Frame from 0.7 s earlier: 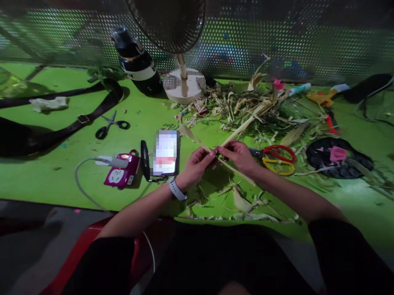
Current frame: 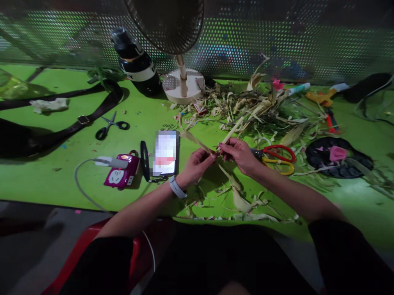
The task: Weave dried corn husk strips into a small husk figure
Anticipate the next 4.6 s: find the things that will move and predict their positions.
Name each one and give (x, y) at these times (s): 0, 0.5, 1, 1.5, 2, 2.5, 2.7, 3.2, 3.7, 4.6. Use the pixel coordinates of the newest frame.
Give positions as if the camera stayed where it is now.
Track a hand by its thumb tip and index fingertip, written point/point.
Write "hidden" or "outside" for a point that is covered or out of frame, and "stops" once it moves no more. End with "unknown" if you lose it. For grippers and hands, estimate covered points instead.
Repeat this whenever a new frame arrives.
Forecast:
knotted corn husk strips: (217, 154) (220, 159) (220, 158) (222, 166) (220, 162) (219, 158) (213, 151) (214, 156) (207, 147) (212, 151)
left hand: (219, 157)/(218, 156) (229, 168)/(222, 168) (226, 166)/(224, 169) (230, 171)/(225, 177) (221, 157)/(224, 160) (220, 157)/(219, 156) (213, 150)/(213, 149) (215, 155)/(215, 160) (209, 145)/(212, 149) (213, 149)/(218, 152)
right hand: (218, 145)/(221, 149) (212, 151)/(211, 152) (214, 146)/(216, 151) (213, 149)/(215, 154) (218, 145)/(221, 147) (225, 142)/(224, 139) (223, 149)/(226, 145) (217, 156)/(218, 163) (221, 153)/(214, 139) (230, 141)/(220, 140)

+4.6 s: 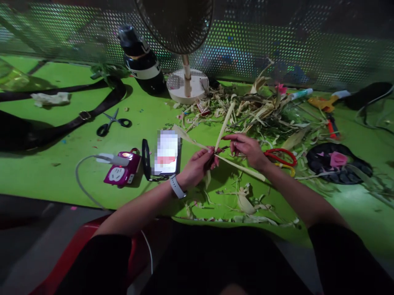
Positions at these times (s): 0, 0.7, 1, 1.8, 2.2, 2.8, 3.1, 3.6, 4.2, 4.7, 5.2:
knotted corn husk strips: (215, 152) (220, 159) (226, 173) (219, 157) (213, 153) (211, 148) (211, 150) (213, 148) (212, 150) (212, 149) (215, 150)
left hand: (216, 150)/(220, 153) (220, 156)/(223, 159) (231, 172)/(232, 179) (219, 153)/(226, 159) (215, 149)/(219, 154) (211, 147)/(215, 145) (214, 148)/(214, 149) (211, 148)/(215, 144) (214, 150)/(213, 143) (211, 147)/(213, 144) (219, 155)/(218, 143)
right hand: (233, 143)/(223, 141) (231, 162)/(227, 168) (225, 147)/(218, 152) (231, 147)/(223, 145) (228, 150)/(220, 154) (225, 159)/(229, 163) (225, 158)/(230, 169) (222, 149)/(223, 163) (211, 164)/(219, 171) (213, 161)/(218, 168) (215, 158)/(214, 162)

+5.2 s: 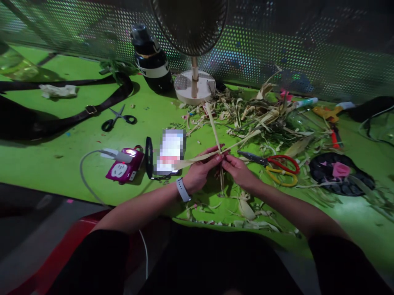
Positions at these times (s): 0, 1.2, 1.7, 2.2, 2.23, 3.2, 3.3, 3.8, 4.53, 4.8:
knotted corn husk strips: (220, 152) (219, 150) (216, 149) (215, 149) (216, 150) (223, 160) (222, 158) (214, 146) (209, 146) (216, 150)
left hand: (223, 157)/(222, 146) (221, 153)/(223, 144) (218, 151)/(217, 146) (220, 152)/(219, 144) (220, 153)/(220, 144) (226, 163)/(227, 163) (224, 160)/(227, 160) (214, 145)/(217, 142) (213, 144)/(212, 140) (217, 151)/(221, 148)
right hand: (220, 160)/(218, 164) (219, 161)/(219, 167) (216, 164)/(218, 171) (214, 172)/(220, 174) (216, 172)/(222, 173) (231, 146)/(232, 163) (225, 154)/(227, 168) (217, 171)/(217, 164) (217, 168)/(219, 173) (229, 153)/(230, 157)

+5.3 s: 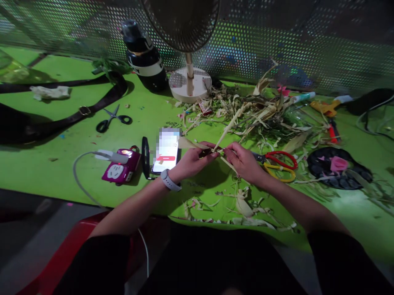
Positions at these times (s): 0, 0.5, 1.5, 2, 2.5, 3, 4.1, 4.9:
knotted corn husk strips: (217, 151) (218, 151) (221, 161) (220, 156) (219, 152) (218, 152) (214, 148) (212, 147)
left hand: (218, 155)/(220, 154) (218, 155)/(220, 151) (219, 166)/(219, 170) (220, 162)/(221, 160) (220, 156)/(219, 151) (218, 154)/(218, 152) (216, 149)/(214, 150) (212, 145)/(211, 145)
right hand: (224, 150)/(226, 156) (224, 150)/(225, 153) (227, 150)/(225, 151) (227, 148)/(226, 151) (229, 145)/(228, 148) (226, 146)/(227, 150) (225, 147)/(226, 147) (221, 174)/(212, 174)

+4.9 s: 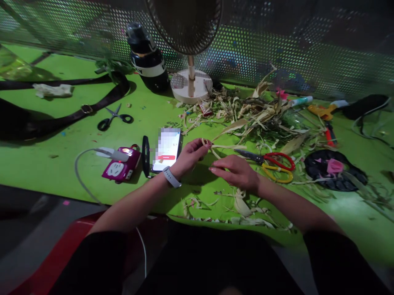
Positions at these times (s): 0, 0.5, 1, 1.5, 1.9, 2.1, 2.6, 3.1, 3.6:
knotted corn husk strips: (212, 147) (214, 152) (218, 153) (215, 151) (215, 152) (217, 154) (218, 154) (219, 155) (219, 159)
left hand: (212, 145)/(211, 146) (219, 154)/(215, 156) (219, 160)/(219, 159) (216, 153)/(215, 154) (216, 154)/(215, 157) (218, 157)/(217, 160) (220, 158)/(216, 154) (221, 162)/(217, 157) (217, 165)/(219, 157)
right hand: (221, 174)/(211, 174) (222, 165)/(213, 166) (220, 154)/(222, 155) (234, 163)/(228, 154) (247, 169)/(228, 159) (232, 171)/(221, 170) (227, 154)/(224, 156) (223, 159)/(222, 159) (217, 163)/(219, 154)

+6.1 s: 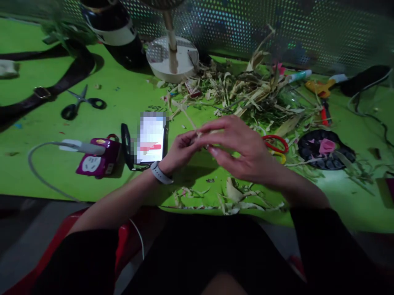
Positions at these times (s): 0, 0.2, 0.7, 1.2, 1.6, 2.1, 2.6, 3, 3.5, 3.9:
knotted corn husk strips: (199, 135) (201, 135) (205, 131) (209, 139) (212, 137) (218, 128) (205, 139) (205, 144) (200, 135) (200, 137)
left hand: (209, 141)/(209, 138) (209, 138)/(208, 136) (208, 139)/(206, 136) (210, 150)/(209, 134) (205, 142)/(204, 132) (207, 143)/(206, 134) (207, 138)/(210, 130) (211, 147)/(212, 146) (204, 137)/(204, 138) (205, 138)/(203, 138)
right hand: (208, 150)/(198, 136) (212, 141)/(205, 121) (213, 139)/(207, 124) (206, 143)/(207, 133) (205, 142)/(204, 135) (211, 137)/(214, 132) (210, 146)/(204, 129) (213, 142)/(213, 142) (223, 133)/(222, 127) (207, 147)/(214, 156)

